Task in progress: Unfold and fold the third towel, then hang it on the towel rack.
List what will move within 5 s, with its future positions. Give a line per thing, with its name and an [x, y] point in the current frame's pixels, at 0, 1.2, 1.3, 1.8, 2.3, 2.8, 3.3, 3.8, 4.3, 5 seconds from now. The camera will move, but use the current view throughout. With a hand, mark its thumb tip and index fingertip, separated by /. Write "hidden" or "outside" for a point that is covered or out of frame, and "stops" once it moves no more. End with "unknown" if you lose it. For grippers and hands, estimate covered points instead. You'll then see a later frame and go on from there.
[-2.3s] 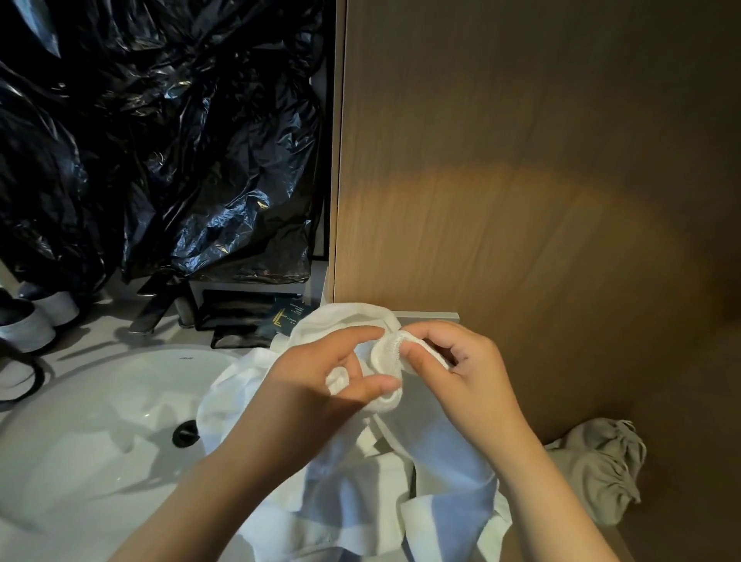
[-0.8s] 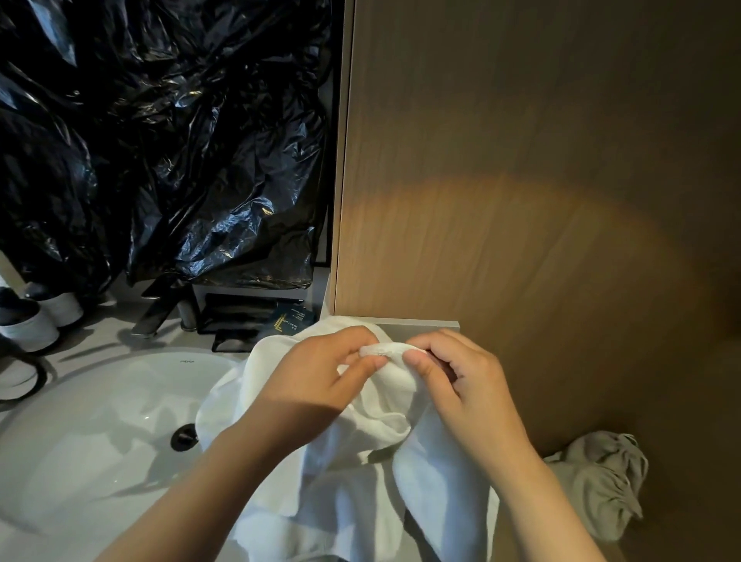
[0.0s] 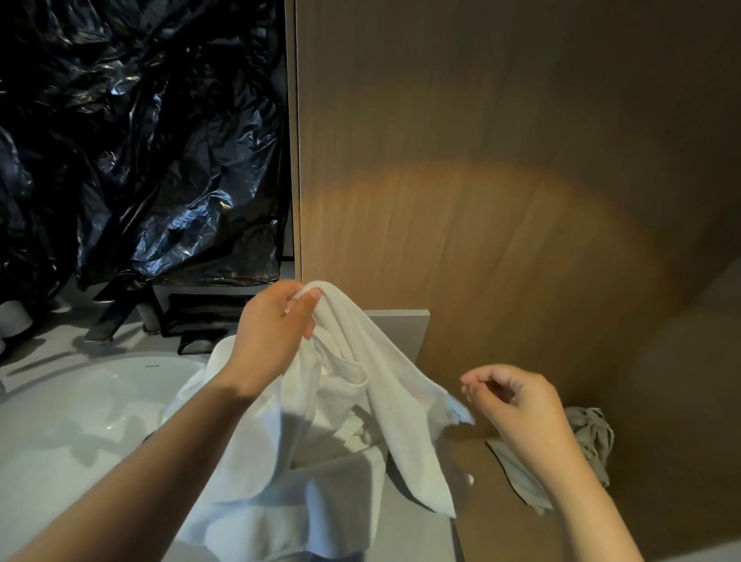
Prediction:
white towel: [365, 382] [358, 388] [359, 384] [357, 368] [350, 388] [344, 390] [355, 393] [348, 393] [352, 424] [358, 400]
left hand: [310, 287]/[308, 320] [302, 330]/[297, 321] [304, 340]/[291, 308] [302, 297]/[310, 295] [307, 323]/[311, 345] [288, 327]/[298, 335] [288, 335]/[296, 348] [289, 303]/[295, 311] [309, 349]/[297, 333] [350, 310]/[340, 280]
right hand: [473, 386]/[460, 384] [429, 369]/[424, 386] [443, 358]/[431, 366] [444, 321]/[430, 329] [389, 346]/[402, 379] [387, 345]/[397, 375] [421, 338]/[410, 337] [371, 377]/[367, 374] [378, 385]/[384, 411] [386, 297]/[379, 315]

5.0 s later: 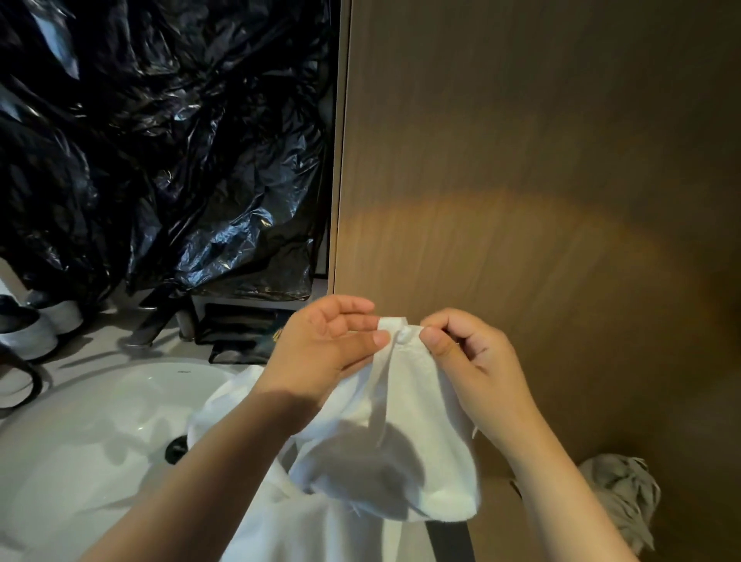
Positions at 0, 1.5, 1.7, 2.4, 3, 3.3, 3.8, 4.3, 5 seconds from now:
white towel: [388, 435] [374, 466] [379, 467] [412, 467] [523, 415] [566, 438] [513, 395] [551, 450] [552, 424]
left hand: [384, 339]/[376, 308] [380, 372]/[361, 336] [385, 389]/[370, 372] [418, 380]/[410, 396] [474, 303]/[443, 324] [477, 389]/[425, 391] [406, 351]/[363, 359] [425, 448]/[370, 453] [396, 411]/[380, 400]
right hand: [422, 329]/[414, 347] [391, 353]/[388, 359] [405, 341]/[401, 354] [435, 341]/[423, 353] [609, 258]/[597, 264] [640, 246]/[627, 254] [672, 253]/[646, 254] [644, 267]/[624, 267] [694, 275]/[666, 277]

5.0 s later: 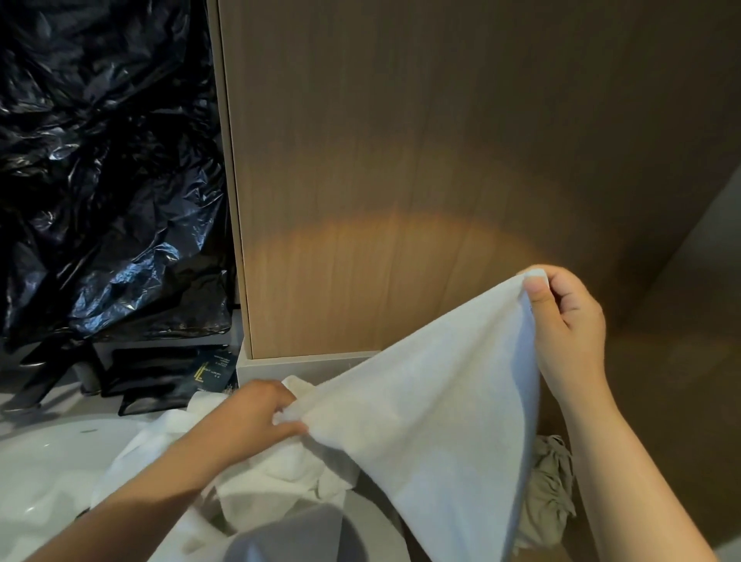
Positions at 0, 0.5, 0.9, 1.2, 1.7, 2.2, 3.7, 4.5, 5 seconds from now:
white towel: [446, 417] [397, 384] [419, 388] [412, 400] [371, 426] [322, 472] [281, 483] [295, 473] [292, 472]
left hand: [314, 431]/[300, 423] [281, 280]/[266, 269] [286, 319]/[266, 313] [275, 326]/[257, 327] [380, 286]/[389, 286] [305, 352]/[309, 372] [212, 338]/[218, 349] [190, 341]/[200, 349] [187, 346]/[197, 355]
right hand: [531, 275]/[515, 277] [577, 269]/[554, 271] [575, 245]/[551, 250] [533, 246]/[512, 255] [407, 254]/[389, 268] [351, 379]/[355, 374] [351, 432]/[363, 451] [388, 426]/[418, 453] [414, 443]/[412, 450]

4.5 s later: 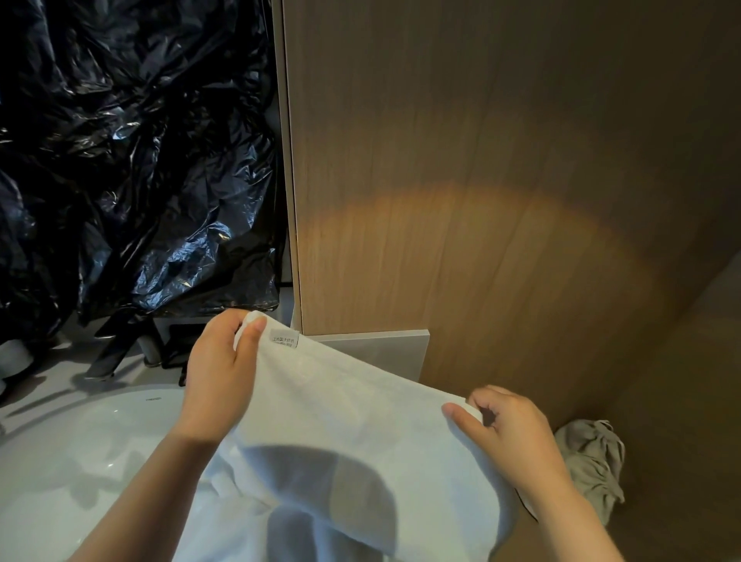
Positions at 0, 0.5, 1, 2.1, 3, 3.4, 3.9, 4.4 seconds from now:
white towel: [359, 446] [353, 445] [348, 447] [335, 440] [346, 443] [352, 443] [354, 434] [350, 440]
left hand: [254, 317]/[263, 325] [250, 321]/[259, 330] [244, 324]/[252, 341] [231, 340]/[231, 361] [227, 342]/[230, 359] [227, 339]/[229, 362] [267, 338]/[251, 314] [379, 336]/[391, 348]
right hand: [448, 405]/[480, 432] [471, 422]/[470, 429] [466, 425]/[468, 437] [442, 390]/[439, 387] [453, 400]/[454, 398] [469, 375]/[469, 399] [458, 341]/[457, 356] [397, 327]/[407, 338]

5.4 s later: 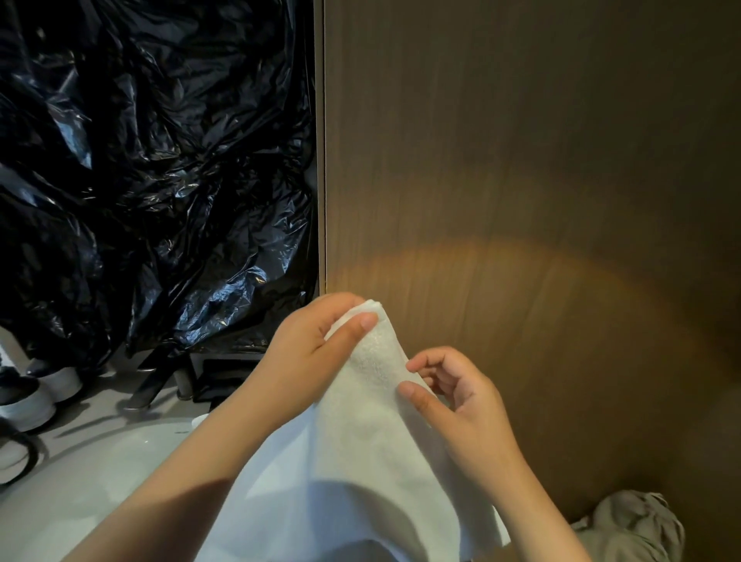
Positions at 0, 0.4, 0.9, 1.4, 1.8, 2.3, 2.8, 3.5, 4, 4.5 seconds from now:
white towel: [353, 469] [346, 421] [330, 400] [345, 357] [345, 265] [375, 249] [385, 262] [377, 276] [385, 290] [400, 309]
left hand: [373, 310]/[375, 328] [359, 250]/[368, 265] [315, 225]/[320, 224] [269, 173]/[279, 189] [194, 49]/[207, 104] [174, 42]/[196, 94] [176, 53]/[196, 107] [179, 84]/[196, 133] [206, 107]/[226, 143] [226, 111]/[243, 152]
right hand: [401, 389]/[407, 376] [406, 370]/[413, 377] [454, 405]/[469, 428] [528, 314]/[540, 337] [554, 154]/[549, 160] [600, 97]/[602, 81] [607, 101]/[609, 76] [609, 133]/[618, 106] [600, 158]/[602, 143] [594, 142]/[569, 128]

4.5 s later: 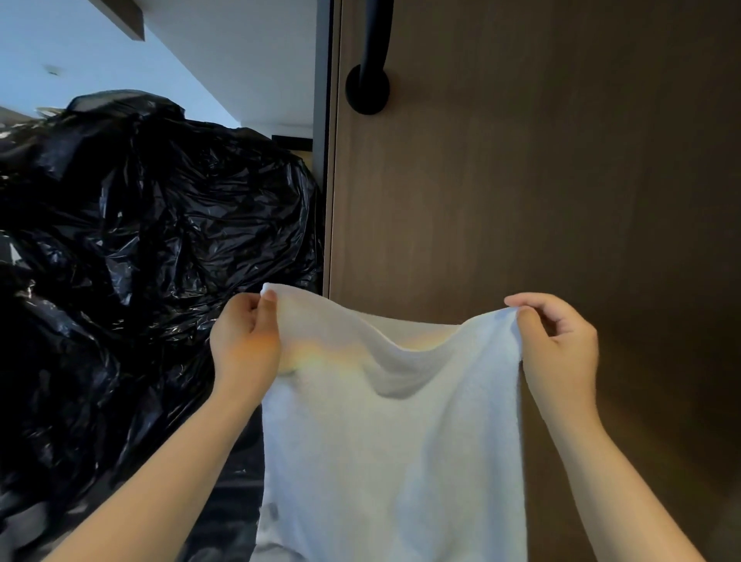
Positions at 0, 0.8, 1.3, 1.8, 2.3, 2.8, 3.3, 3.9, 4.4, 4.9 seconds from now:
white towel: [394, 440] [369, 477] [370, 488] [369, 512] [366, 521] [345, 508] [356, 487] [343, 499] [351, 518] [339, 549]
left hand: [264, 286]/[271, 310] [271, 353]/[281, 364] [331, 362]/[338, 378] [350, 386]/[357, 398] [364, 398]/[371, 404] [314, 377]/[327, 394] [278, 354]/[293, 351] [284, 362]/[299, 360] [286, 382]/[299, 384] [368, 397]/[374, 397]
right hand: [525, 308]/[506, 299] [476, 366]/[459, 365] [391, 378]/[384, 377] [364, 381]/[367, 372] [372, 387]/[373, 381] [389, 419]/[391, 418] [417, 355]/[416, 358] [398, 403]/[388, 397] [405, 397]/[401, 391] [381, 387]/[370, 375]

